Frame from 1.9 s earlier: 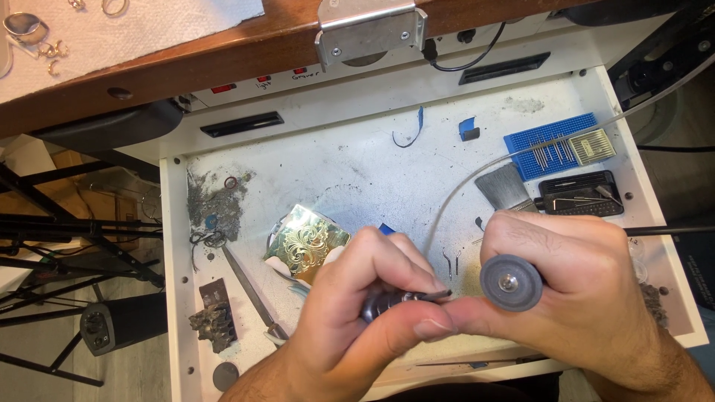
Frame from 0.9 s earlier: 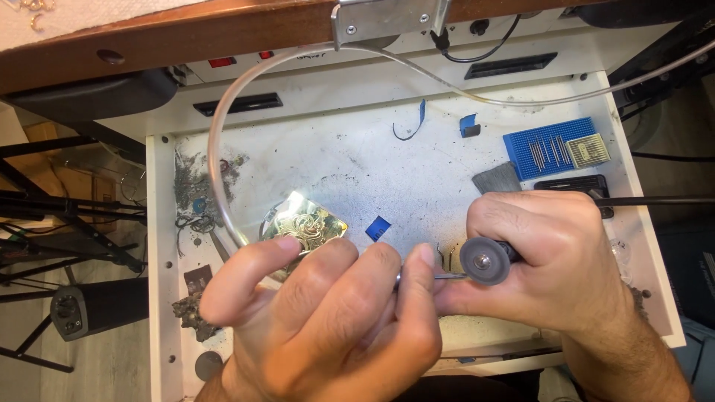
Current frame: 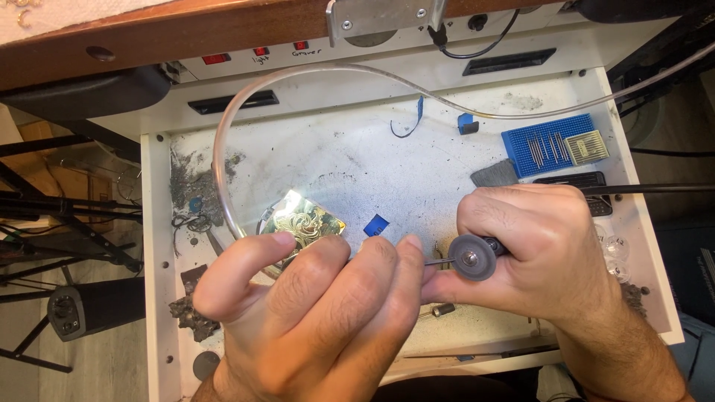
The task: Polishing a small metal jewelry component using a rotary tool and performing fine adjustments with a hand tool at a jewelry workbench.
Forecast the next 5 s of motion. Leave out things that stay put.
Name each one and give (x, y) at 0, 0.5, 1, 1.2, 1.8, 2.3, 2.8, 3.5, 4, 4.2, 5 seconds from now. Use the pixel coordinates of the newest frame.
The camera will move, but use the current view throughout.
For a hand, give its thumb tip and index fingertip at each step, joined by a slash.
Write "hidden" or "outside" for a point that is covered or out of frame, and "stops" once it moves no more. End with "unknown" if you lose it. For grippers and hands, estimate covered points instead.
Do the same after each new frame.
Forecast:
rotary tool with gray polishing wheel: (476, 256) (475, 255) (468, 243) (466, 238) (464, 237) (464, 235) (464, 235) (465, 234) (458, 230) stops
metal graver handpiece with clear hose: (429, 264) (429, 260) (425, 248) (423, 243) (424, 243) (424, 245) (424, 246) (425, 245) stops
left hand: (413, 252)/(409, 252) (425, 244)/(409, 252) (427, 245)/(404, 240) (423, 242)/(404, 232) (399, 237)/(402, 240) (403, 222)/(403, 250) (406, 218)/(401, 254) (441, 248)/(407, 232) (444, 246)/(408, 224) (425, 241)/(407, 227) (438, 240)/(406, 230)
right hand: (402, 287)/(497, 258) (403, 293)/(497, 253) (402, 280)/(487, 243) (398, 270)/(485, 242) (402, 269)/(482, 239) (403, 270)/(483, 241) (405, 269)/(480, 244) (399, 281)/(475, 254) (399, 275)/(483, 258) stops

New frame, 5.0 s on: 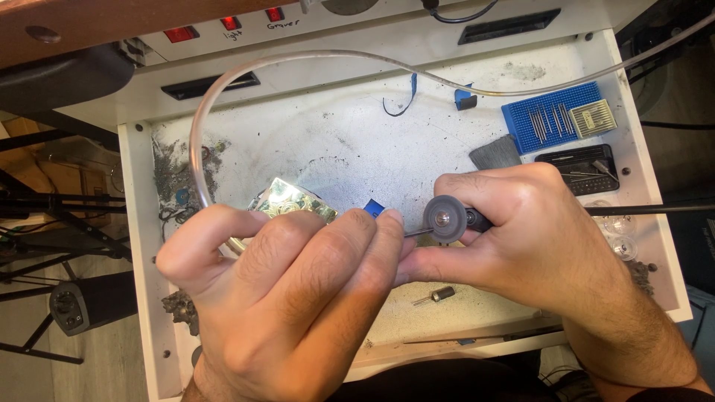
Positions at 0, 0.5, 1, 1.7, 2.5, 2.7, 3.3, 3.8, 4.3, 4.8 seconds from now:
left hand: (426, 233)/(391, 222) (411, 231)/(392, 224) (431, 233)/(389, 220) (410, 240)/(392, 229) (405, 228)/(385, 231) (404, 231)/(384, 233) (400, 235)/(379, 233) (378, 228)/(383, 231) (404, 236)/(384, 233) (380, 225)/(386, 233)
right hand: (390, 268)/(480, 245) (389, 265)/(483, 247) (390, 267)/(489, 249) (390, 278)/(482, 256) (391, 277)/(467, 252) (390, 275)/(470, 251) (389, 275)/(466, 252) (391, 274)/(465, 252) (392, 276)/(466, 248) (392, 274)/(472, 254)

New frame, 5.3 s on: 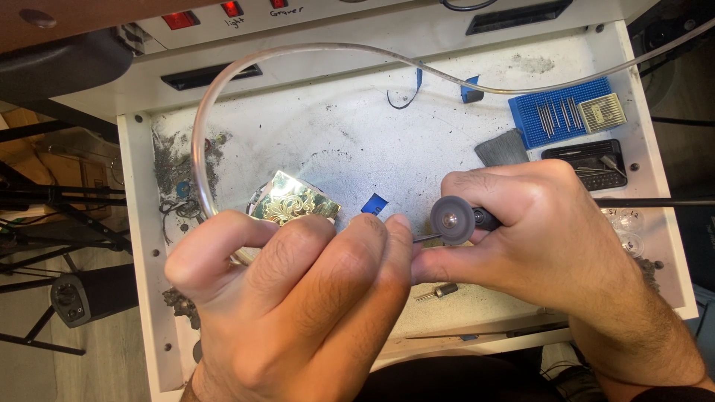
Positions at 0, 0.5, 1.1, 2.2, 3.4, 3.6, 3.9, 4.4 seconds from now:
rotary tool with gray polishing wheel: (458, 220) (456, 220) (455, 220) (452, 219) (481, 250) (487, 263) (495, 280) (539, 303)
metal graver handpiece with clear hose: (418, 239) (417, 238) (418, 238) (417, 240) (337, 281) (335, 291) (439, 302) (403, 288)
left hand: (394, 217)/(396, 230) (391, 217)/(394, 231) (388, 214)/(392, 231) (389, 212)/(390, 234) (406, 250)/(410, 286) (408, 250)/(415, 280) (407, 251)/(416, 274) (478, 317)/(470, 279)
right hand: (400, 267)/(481, 242) (400, 269)/(471, 243) (400, 264)/(473, 244) (401, 261)/(472, 245) (398, 283)/(508, 264) (404, 299)/(516, 267) (416, 317)/(515, 273) (442, 356)/(552, 290)

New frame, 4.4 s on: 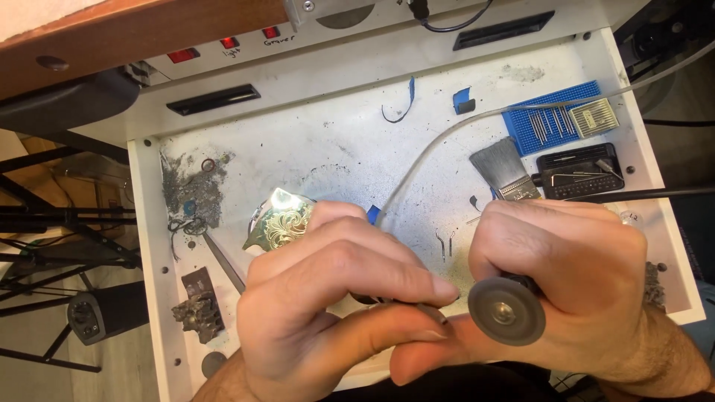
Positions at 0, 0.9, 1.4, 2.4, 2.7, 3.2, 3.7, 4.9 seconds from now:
rotary tool with gray polishing wheel: (507, 309) (499, 289) (489, 266) (470, 265) (474, 262) (477, 266) (468, 264) (452, 256)
metal graver handpiece with clear hose: (374, 299) (384, 288) (418, 278) (436, 289) (438, 288) (437, 294) (441, 292) (436, 286)
left hand: (441, 324)/(435, 289) (438, 300)/(434, 282) (425, 286)/(419, 259) (420, 261)/(410, 276) (410, 252)/(400, 285) (416, 263)/(398, 287) (432, 269)/(414, 292) (417, 261)/(413, 290)
right hand: (419, 363)/(520, 296) (408, 353)/(509, 288) (395, 340)/(504, 275) (397, 291)/(493, 272) (398, 271)/(495, 275) (411, 261)/(493, 279) (400, 283)/(491, 272) (392, 280)/(470, 269)

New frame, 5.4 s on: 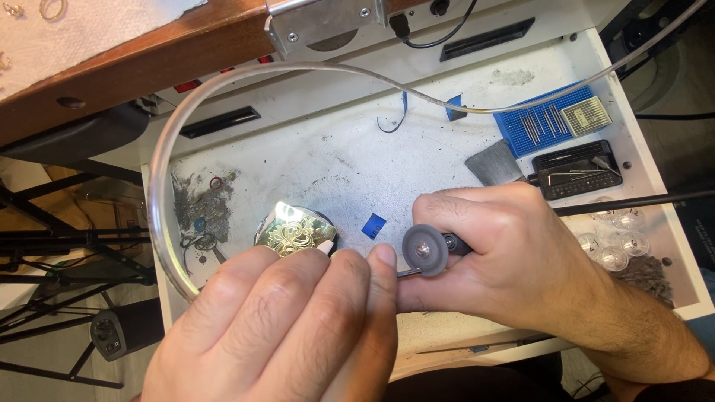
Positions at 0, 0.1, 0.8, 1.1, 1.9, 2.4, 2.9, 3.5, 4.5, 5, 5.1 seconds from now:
left hand: (382, 251)/(382, 270) (382, 251)/(382, 270) (381, 252)/(383, 268) (379, 252)/(382, 270) (379, 257)/(380, 270) (382, 258)/(383, 271) (379, 261)/(383, 269) (376, 263)/(383, 269) (383, 264)/(384, 268) stops

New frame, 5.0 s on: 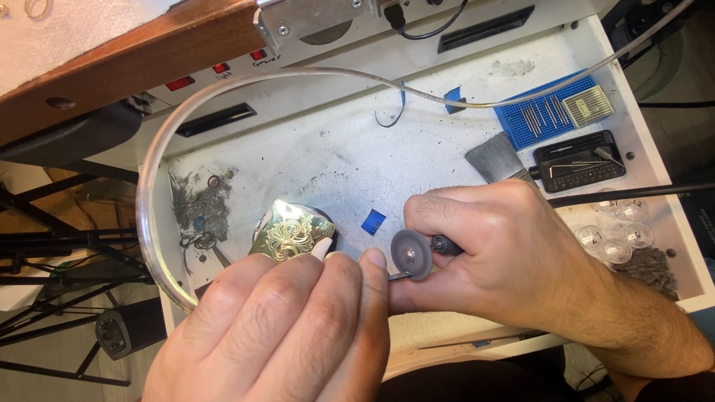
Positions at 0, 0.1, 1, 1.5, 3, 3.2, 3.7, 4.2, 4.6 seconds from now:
rotary tool with gray polishing wheel: (420, 251) (420, 251) (419, 253) (443, 245) (520, 289) (532, 302) (517, 299) (466, 243) (457, 236)
metal graver handpiece with clear hose: (393, 277) (393, 277) (391, 277) (352, 285) (352, 359) (345, 376) (337, 360) (301, 298) (308, 298)
left hand: (379, 265)/(380, 269) (378, 263)/(379, 267) (376, 263)/(374, 269) (390, 277)/(381, 267) (346, 313)/(377, 318) (329, 309)/(372, 314) (331, 299)/(366, 318) (361, 281)/(365, 270) (357, 273)/(357, 265)
right hand: (373, 280)/(444, 264) (372, 278)/(446, 262) (369, 283)/(445, 262) (382, 340)/(469, 265) (438, 358)/(506, 295) (428, 359)/(521, 308) (432, 360)/(506, 308) (390, 278)/(469, 270) (385, 271)/(467, 264)

